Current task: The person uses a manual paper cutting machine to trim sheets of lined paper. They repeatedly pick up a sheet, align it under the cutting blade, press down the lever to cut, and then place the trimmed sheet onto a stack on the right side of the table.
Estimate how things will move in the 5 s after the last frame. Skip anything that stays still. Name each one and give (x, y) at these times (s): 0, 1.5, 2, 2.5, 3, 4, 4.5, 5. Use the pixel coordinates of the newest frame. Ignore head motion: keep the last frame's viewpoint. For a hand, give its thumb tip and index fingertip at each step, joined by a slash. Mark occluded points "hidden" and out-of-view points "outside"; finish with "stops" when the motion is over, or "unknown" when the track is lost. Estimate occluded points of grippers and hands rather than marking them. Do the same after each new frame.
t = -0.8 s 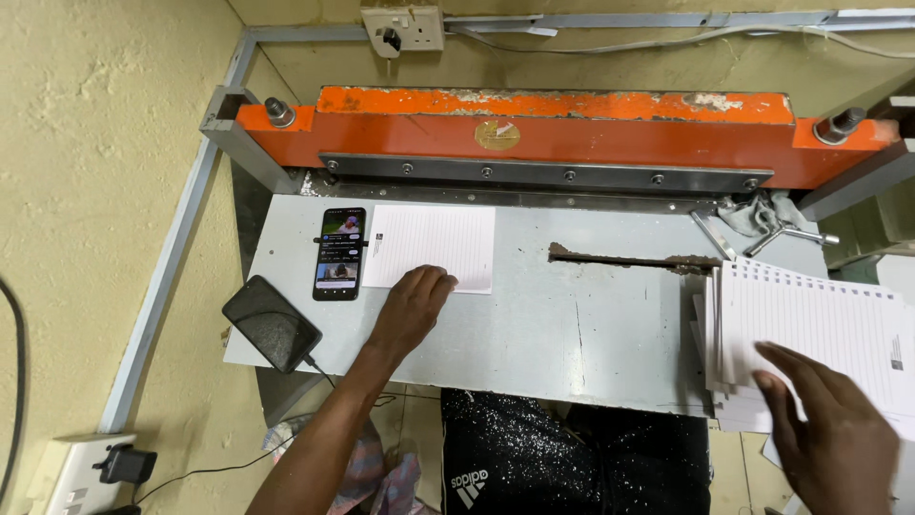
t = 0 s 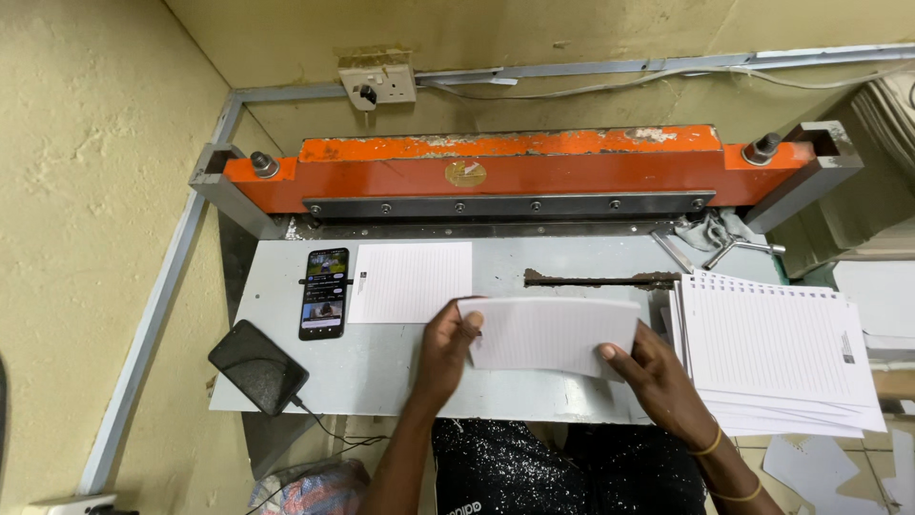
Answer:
bunch of lined paper sheets: (549, 335) (583, 275) (592, 253) (592, 252) (591, 251) (801, 330) stops
bunch of lined paper sheets: (412, 282) (412, 282) (412, 282) (412, 282) (412, 282) (492, 354) (563, 342) (562, 344)
left hand: (475, 317)/(483, 303) (537, 271)/(523, 275) (537, 269)/(525, 256) (530, 299)/(523, 287) (430, 324)/(430, 314) (493, 398)/(500, 390) (497, 339)/(500, 320) (516, 335)/(503, 331)
right hand: (607, 345)/(601, 338) (607, 311)/(593, 316) (617, 277)/(609, 281) (614, 277)/(615, 281) (609, 275)/(611, 281) (552, 350)/(537, 358) (605, 351)/(610, 375) (610, 375)/(608, 387)

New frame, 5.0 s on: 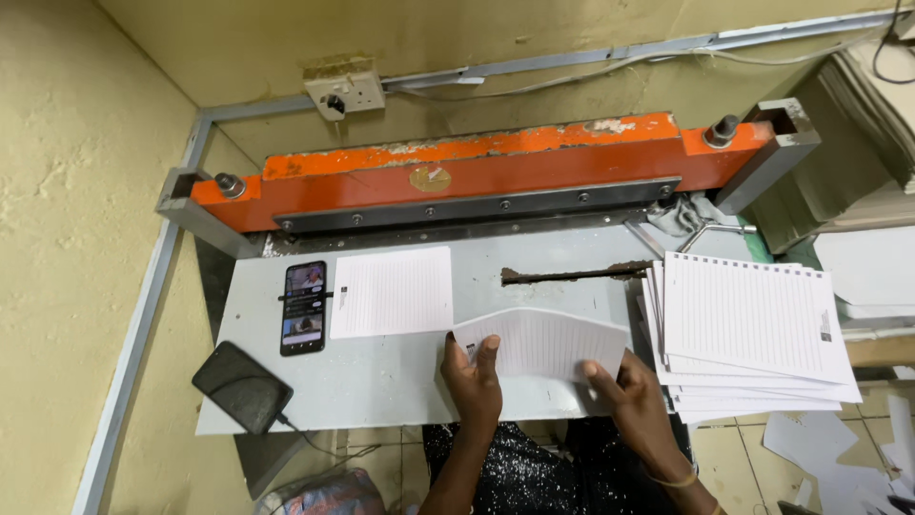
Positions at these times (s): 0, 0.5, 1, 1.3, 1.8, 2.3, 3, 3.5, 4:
bunch of lined paper sheets: (542, 345) (565, 262) (571, 248) (569, 248) (570, 249) (666, 265) (750, 322) stops
bunch of lined paper sheets: (392, 292) (392, 292) (392, 292) (392, 292) (392, 292) (392, 292) (392, 292) (402, 299) (547, 340)
left hand: (495, 339)/(483, 335) (507, 277)/(500, 274) (516, 272)/(505, 261) (515, 271)/(504, 259) (515, 271)/(505, 257) (443, 320)/(439, 305) (409, 330)/(412, 329) (420, 341)/(417, 326) (477, 341)/(475, 306)
right hand: (592, 371)/(592, 384) (587, 293)/(575, 300) (593, 273)/(591, 275) (593, 272)/(591, 272) (592, 270)/(592, 271) (704, 309)/(700, 325) (597, 370)/(589, 339) (436, 291)/(436, 295) (593, 354)/(606, 361)

